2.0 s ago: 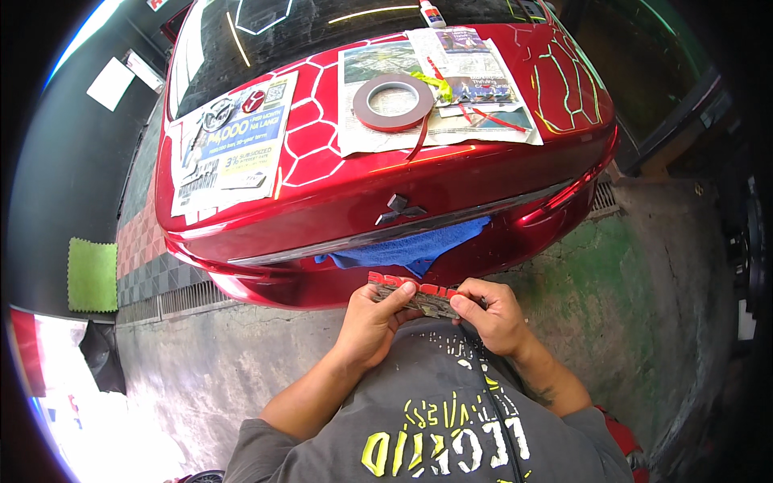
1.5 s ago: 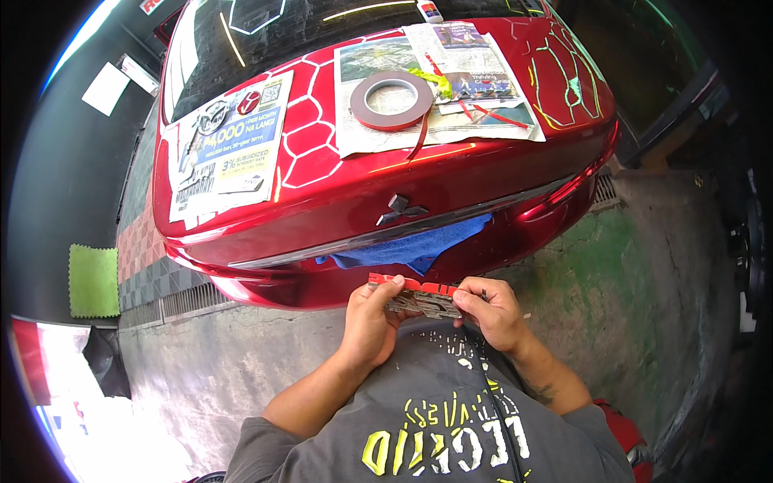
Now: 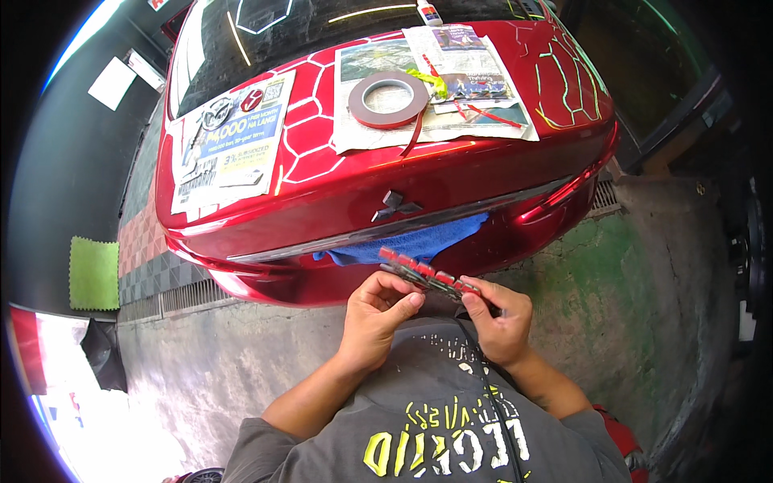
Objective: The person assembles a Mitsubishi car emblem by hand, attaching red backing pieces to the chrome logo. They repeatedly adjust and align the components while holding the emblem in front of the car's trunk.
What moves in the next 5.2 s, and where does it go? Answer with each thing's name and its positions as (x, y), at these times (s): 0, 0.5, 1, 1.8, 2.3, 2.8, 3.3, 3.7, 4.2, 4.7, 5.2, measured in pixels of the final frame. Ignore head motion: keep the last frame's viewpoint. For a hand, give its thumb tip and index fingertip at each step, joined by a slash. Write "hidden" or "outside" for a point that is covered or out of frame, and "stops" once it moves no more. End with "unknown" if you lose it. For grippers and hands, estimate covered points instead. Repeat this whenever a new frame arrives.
chrome Mirage G4 emblem with red backing: (425, 277) (423, 280) (413, 286) (410, 288) (417, 284) (401, 277) (389, 272) stops
left hand: (412, 295)/(408, 285) (412, 274)/(415, 270) (403, 276)/(405, 272) (407, 276)/(407, 276) (412, 282)/(416, 276) (387, 271)/(390, 266) (384, 272)/(390, 270) (385, 277)/(391, 277) (388, 278)/(394, 276) (387, 278)/(390, 274) (384, 276)/(382, 273)
right hand: (464, 296)/(464, 275) (458, 293)/(449, 283) (445, 303)/(441, 288) (439, 315)/(439, 312) (452, 301)/(451, 304) (497, 269)/(484, 253) (418, 289)/(424, 283) (418, 293)/(414, 279) (419, 291)/(414, 274) (418, 292)/(413, 276) (407, 292)/(412, 288)

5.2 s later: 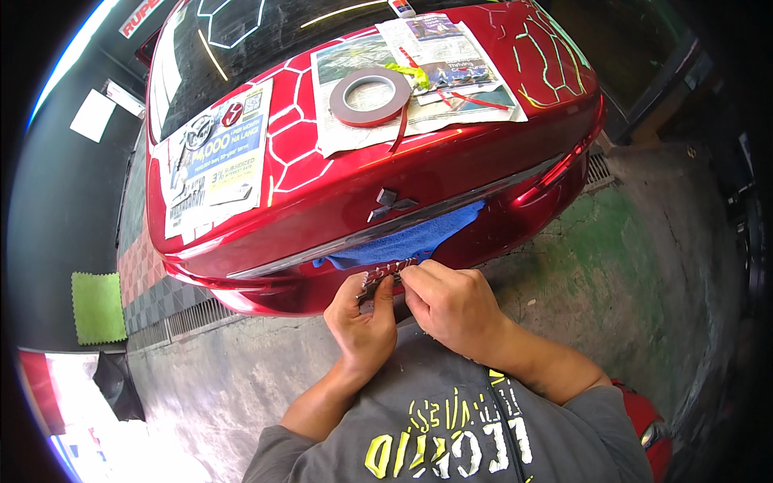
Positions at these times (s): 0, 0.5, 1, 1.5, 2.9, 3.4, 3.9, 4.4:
slim metal craft knife: hidden (421, 277) (435, 290) (437, 289) hidden hidden hidden hidden
left hand: (387, 276)/(384, 274) (385, 264)/(386, 266) (381, 267)/(391, 261) (397, 281)/(398, 276) (391, 287)/(388, 290) (391, 283)/(391, 288) (391, 289)/(389, 294) (387, 281)/(389, 284)

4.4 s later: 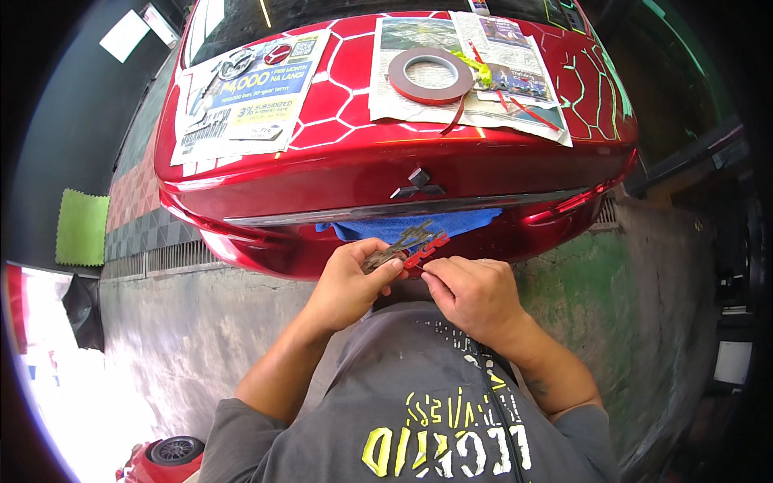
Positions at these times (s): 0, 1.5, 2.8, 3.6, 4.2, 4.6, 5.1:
chrome Mirage G4 emblem with red backing: (407, 250) (402, 261) (380, 218) (397, 226) (403, 219) (400, 225) (408, 228)
slim metal craft knife: hidden hidden hidden (420, 247) (444, 245) (461, 244) (480, 242)
left hand: (401, 261)/(401, 266) (396, 273)/(397, 275) (368, 245)/(405, 207) (390, 261)/(414, 221) (401, 254)/(411, 221) (397, 261)/(410, 235) (397, 243)/(418, 236)
right hand: (429, 277)/(440, 277) (424, 283)/(430, 281) (463, 247)/(458, 247) (432, 256)/(435, 248) (433, 259)/(435, 250) (430, 270)/(428, 253) (439, 255)/(442, 243)

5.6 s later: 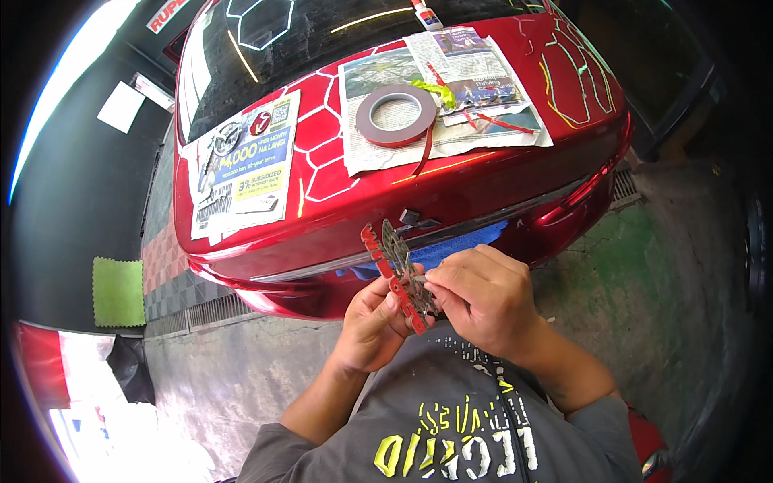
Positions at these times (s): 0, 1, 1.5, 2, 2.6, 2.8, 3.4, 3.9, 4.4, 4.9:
chrome Mirage G4 emblem with red backing: (400, 274) (420, 283) (437, 292) (451, 307) (462, 292) (474, 286) (521, 276) (529, 307) (506, 397) (521, 444)
slim metal craft knife: (423, 279) hidden hidden (512, 283) (524, 280) (546, 278) (590, 265) (596, 295) (575, 389) (575, 445)
left hand: (391, 294)/(416, 266) (399, 292)/(420, 284) (416, 298)/(434, 295) (430, 314)/(433, 298) (441, 309)/(447, 303) (445, 310)/(453, 309) (487, 306)/(495, 310) (503, 335)/(513, 344) (476, 409)/(490, 418) (504, 447)/(496, 445)
right hand: (438, 283)/(437, 272) (525, 267)/(531, 271) (520, 290)/(522, 277) (476, 281)/(475, 278) (493, 288)/(483, 259) (508, 279)/(502, 252) (556, 269)/(547, 243) (564, 300)/(556, 270) (535, 395)/(537, 365) (553, 445)/(566, 419)

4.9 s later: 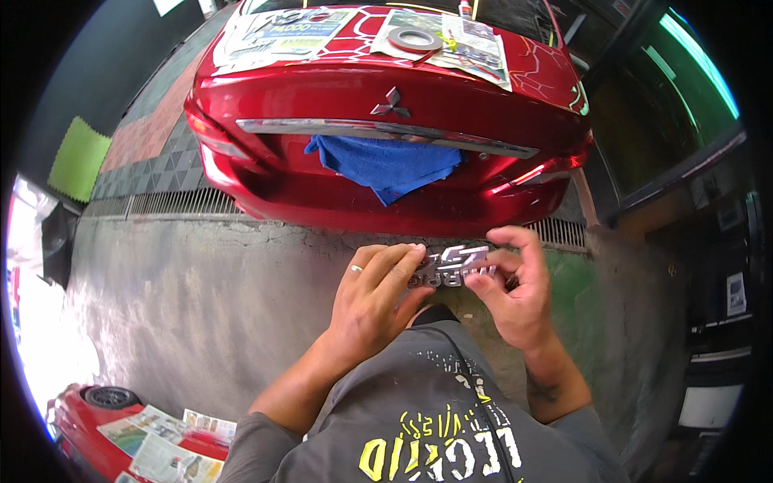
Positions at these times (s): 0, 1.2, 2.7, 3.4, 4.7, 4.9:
chrome Mirage G4 emblem with red backing: (447, 267) (517, 256) (523, 250) (520, 274) (503, 275) (504, 276)
slim metal craft knife: (510, 283) (544, 271) (560, 289) (567, 291) (556, 291) (555, 292)
left hand: (423, 291)/(422, 247) (531, 290)/(522, 232) (524, 284)/(513, 236) (530, 298)/(527, 245) (519, 297)/(508, 250) (518, 300)/(511, 251)
right hand: (485, 269)/(499, 241) (550, 276)/(552, 265) (553, 268)/(548, 274) (557, 287)/(559, 280) (544, 290)/(544, 280) (542, 290)/(545, 281)

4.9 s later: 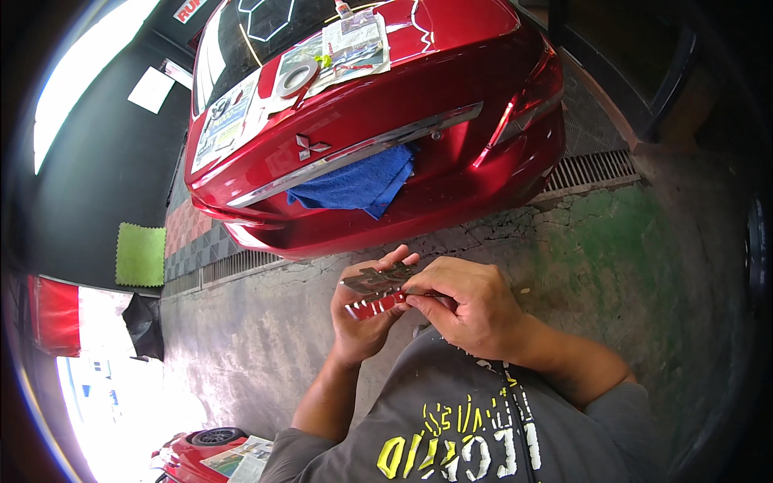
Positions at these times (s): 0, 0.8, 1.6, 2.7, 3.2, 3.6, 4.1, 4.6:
chrome Mirage G4 emblem with red backing: (378, 291) (406, 275) (432, 281) (424, 281) (429, 296) (433, 289) (432, 294) (413, 272)
slim metal craft knife: (440, 296) hidden (487, 246) (475, 264) (479, 261) (490, 252) (482, 256) (471, 267)
left hand: (410, 309)/(383, 262) (421, 306)/(415, 266) (417, 286)/(432, 292) (413, 283)/(410, 285) (419, 286)/(417, 294) (399, 272)/(422, 279) (401, 283)/(438, 274) (418, 291)/(399, 247)
right hand: (414, 299)/(416, 288) (433, 276)/(436, 283) (447, 252)/(450, 239) (437, 271)/(439, 258) (441, 271)/(440, 256) (451, 264)/(448, 250) (449, 265)/(442, 248) (445, 276)/(444, 260)

